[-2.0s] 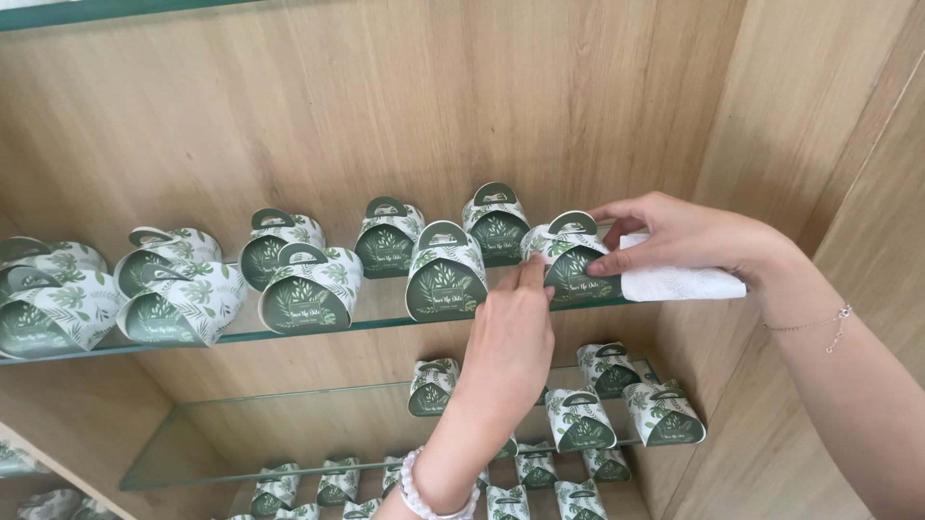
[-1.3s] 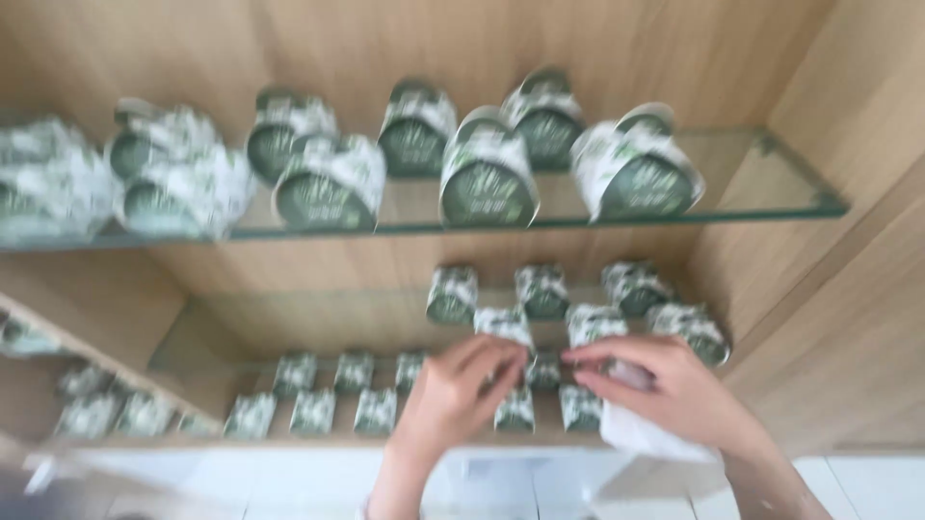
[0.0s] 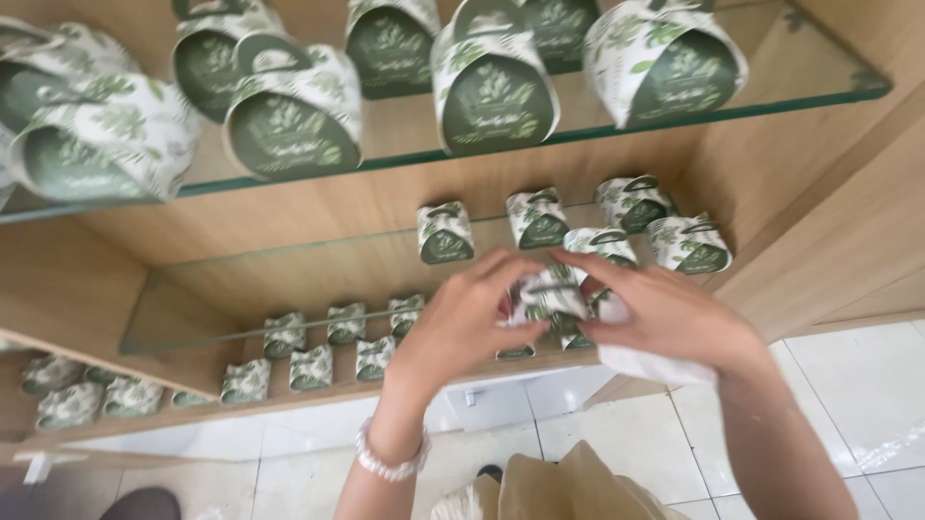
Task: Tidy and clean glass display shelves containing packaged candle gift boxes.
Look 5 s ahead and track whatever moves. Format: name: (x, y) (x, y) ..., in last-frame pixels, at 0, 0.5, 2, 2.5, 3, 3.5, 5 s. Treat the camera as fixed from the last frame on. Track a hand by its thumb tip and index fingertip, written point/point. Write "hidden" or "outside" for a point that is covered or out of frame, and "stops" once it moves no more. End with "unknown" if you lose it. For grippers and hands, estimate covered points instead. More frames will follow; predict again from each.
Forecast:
white tissue: (653, 363) outside (822, 3) outside outside outside (649, 370)
green leaf-print gift box: (665, 65) (665, 65) (665, 65) (665, 65) (665, 68) (660, 72) (696, 121)
green leaf-print gift box: (551, 298) outside outside outside outside stops
left hand: (542, 329)/(541, 272) (850, 258)/outside (680, 13)/outside outside (666, 112)/outside (662, 117)/outside (589, 326)/(561, 261)
right hand: (584, 333)/(552, 245) (861, 258)/outside (749, 5)/outside outside outside (774, 3)/outside (616, 322)/(634, 266)

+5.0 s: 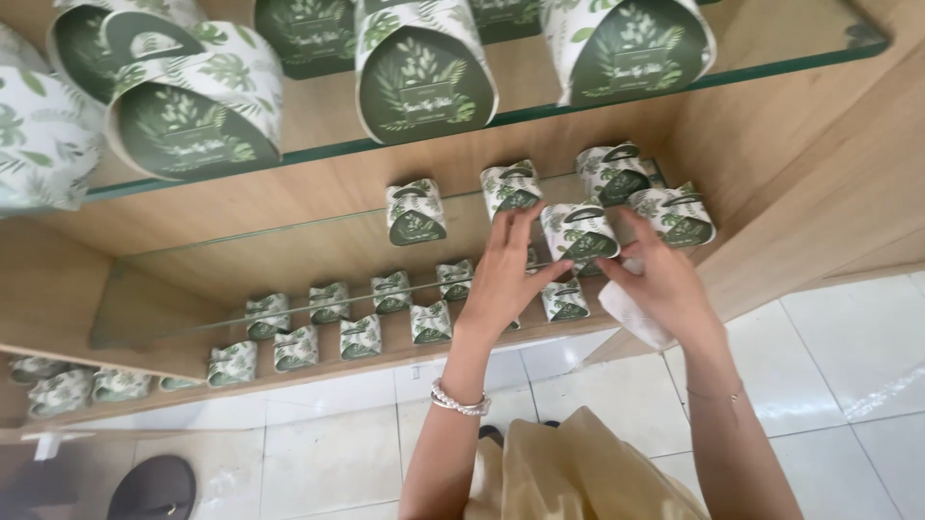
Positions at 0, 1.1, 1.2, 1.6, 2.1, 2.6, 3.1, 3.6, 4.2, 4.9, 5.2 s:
white tissue: (632, 312) (628, 360) (636, 365) (666, 362) (801, 239) (799, 126) (788, 117) (711, 299) (481, 179) (250, 267) (299, 255)
green leaf-print gift box: (415, 211) (471, 262) (493, 271) (763, 91) outside outside outside hidden hidden hidden hidden
left hand: (571, 269)/(544, 204) (476, 310)/(441, 229) (488, 328)/(453, 225) (704, 218)/outside outside outside outside (790, 242)/(738, 133) (317, 504)/(308, 490) (222, 459)/(218, 440) (203, 435)/(206, 415)
right hand: (601, 266)/(621, 209) (595, 306)/(587, 261) (599, 313)/(589, 262) (628, 300)/(622, 254) (793, 148)/(810, 83) outside outside (762, 193)/(707, 190) (483, 186)/(484, 174) (265, 288)/(238, 265) (316, 283)/(284, 254)

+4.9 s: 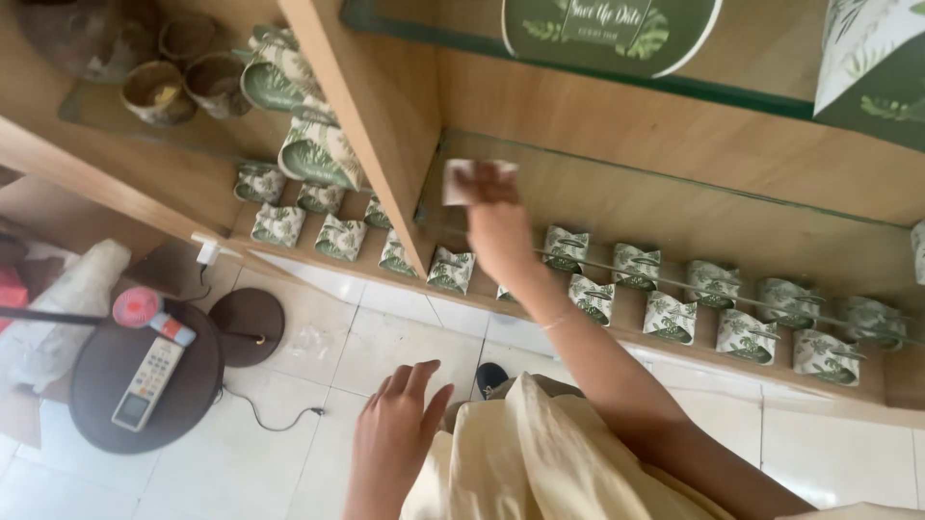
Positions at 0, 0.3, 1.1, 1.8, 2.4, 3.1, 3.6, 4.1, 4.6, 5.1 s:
white tissue: (474, 181) (543, 188) (853, 256) (522, 182) (545, 222) (893, 292) (919, 283) (660, 175) (417, 158) (578, 185)
left hand: (450, 391)/(439, 367) (438, 361)/(433, 337) (443, 345)/(456, 313) (475, 307)/(477, 270) (412, 290)/(411, 266) (471, 299)/(473, 247) (486, 297)/(484, 243) (470, 291)/(472, 237) (358, 315)/(357, 277) (447, 301)/(462, 271)
right hand: (481, 209)/(464, 175) (548, 224)/(529, 181) (819, 269)/(843, 242) (508, 211)/(520, 166) (543, 256)/(524, 219) (849, 289)/(854, 284) (891, 275)/(895, 274) (633, 185)/(637, 171) (416, 192)/(398, 161) (571, 220)/(558, 188)

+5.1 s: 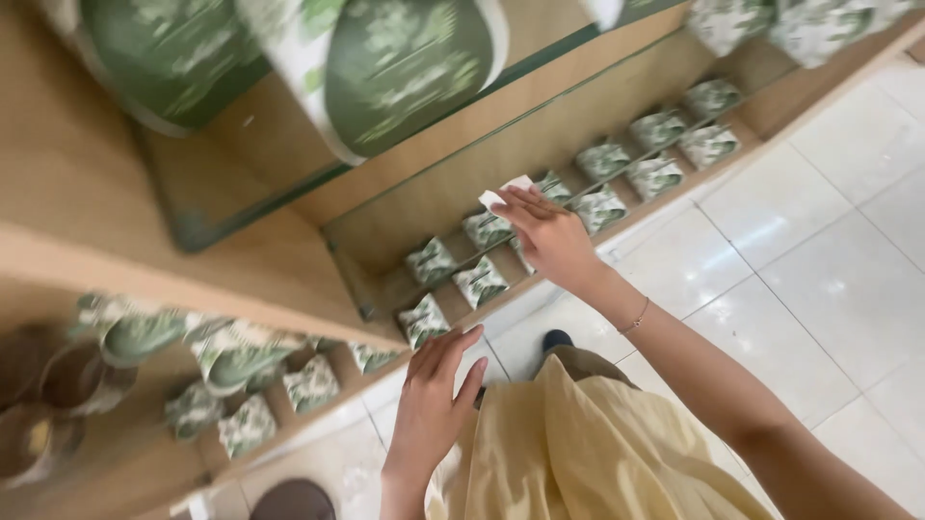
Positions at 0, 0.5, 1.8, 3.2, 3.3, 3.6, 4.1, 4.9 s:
white tissue: (507, 194) (671, 134) (746, 154) (467, 174) (465, 175) (467, 189) (674, 182) (800, 164)
green leaf-print gift box: (730, 22) (730, 22) (655, 82) (387, 178) (387, 179) (388, 186) (345, 180) (345, 180)
green leaf-print gift box: (819, 29) (819, 29) (819, 29) (819, 29) (819, 29) (819, 29) (819, 29) (757, 94)
left hand: (480, 361)/(474, 328) (584, 253)/(583, 228) (634, 136)/(614, 57) (435, 237)/(381, 197) (440, 235)/(387, 196) (445, 239)/(392, 207) (467, 259)/(405, 232) (746, 138)/(725, 57)
right hand: (522, 223)/(495, 207) (665, 160)/(656, 139) (716, 108)/(703, 57) (419, 185)/(394, 137) (417, 185)/(392, 137) (415, 193)/(388, 145) (624, 152)/(605, 121) (784, 114)/(791, 69)

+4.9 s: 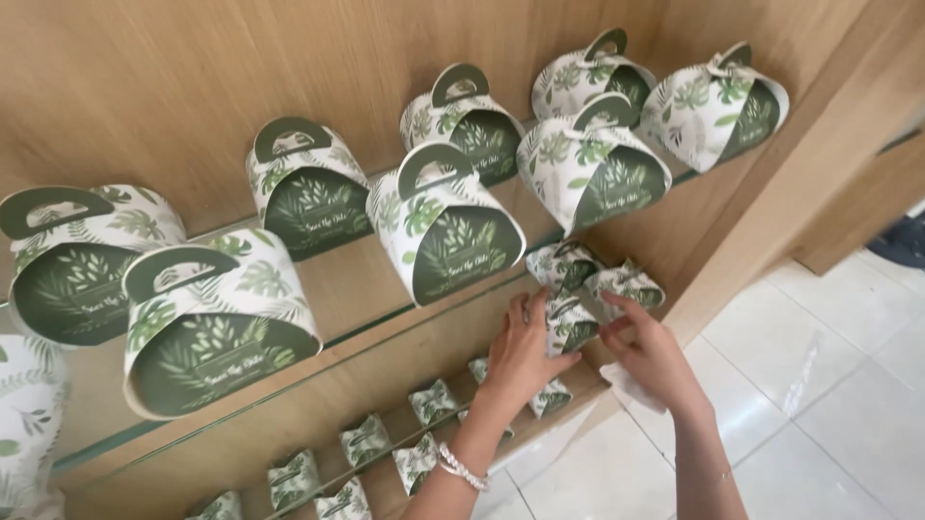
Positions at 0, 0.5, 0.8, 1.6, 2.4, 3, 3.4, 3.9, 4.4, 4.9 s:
white tissue: (630, 384) (612, 384) (599, 374) (383, 423) (321, 475) (322, 469) (393, 469) (593, 415) (677, 349) (658, 330)
green leaf-print gift box: (569, 325) (560, 319) (516, 312) (211, 471) outside outside outside stops
green leaf-print gift box: (629, 289) (629, 289) (629, 289) (629, 289) (629, 289) (629, 289) (629, 289) (629, 289) (643, 241) (638, 234)
left hand: (577, 359)/(543, 286) (567, 354)/(537, 290) (529, 349)/(495, 282) (281, 473)/(215, 426) (221, 504)/(165, 463) (210, 514)/(165, 460) outside/(126, 516) (512, 389)/(480, 317) (637, 272)/(625, 212) (624, 270)/(622, 210)
right hand: (606, 336)/(604, 294) (592, 334)/(582, 302) (563, 328)/(549, 296) (323, 441)/(304, 374) (250, 498)/(236, 415) (255, 489)/(234, 409) (320, 466)/(311, 367) (539, 363)/(525, 315) (649, 294)/(643, 267) (635, 278)/(626, 259)

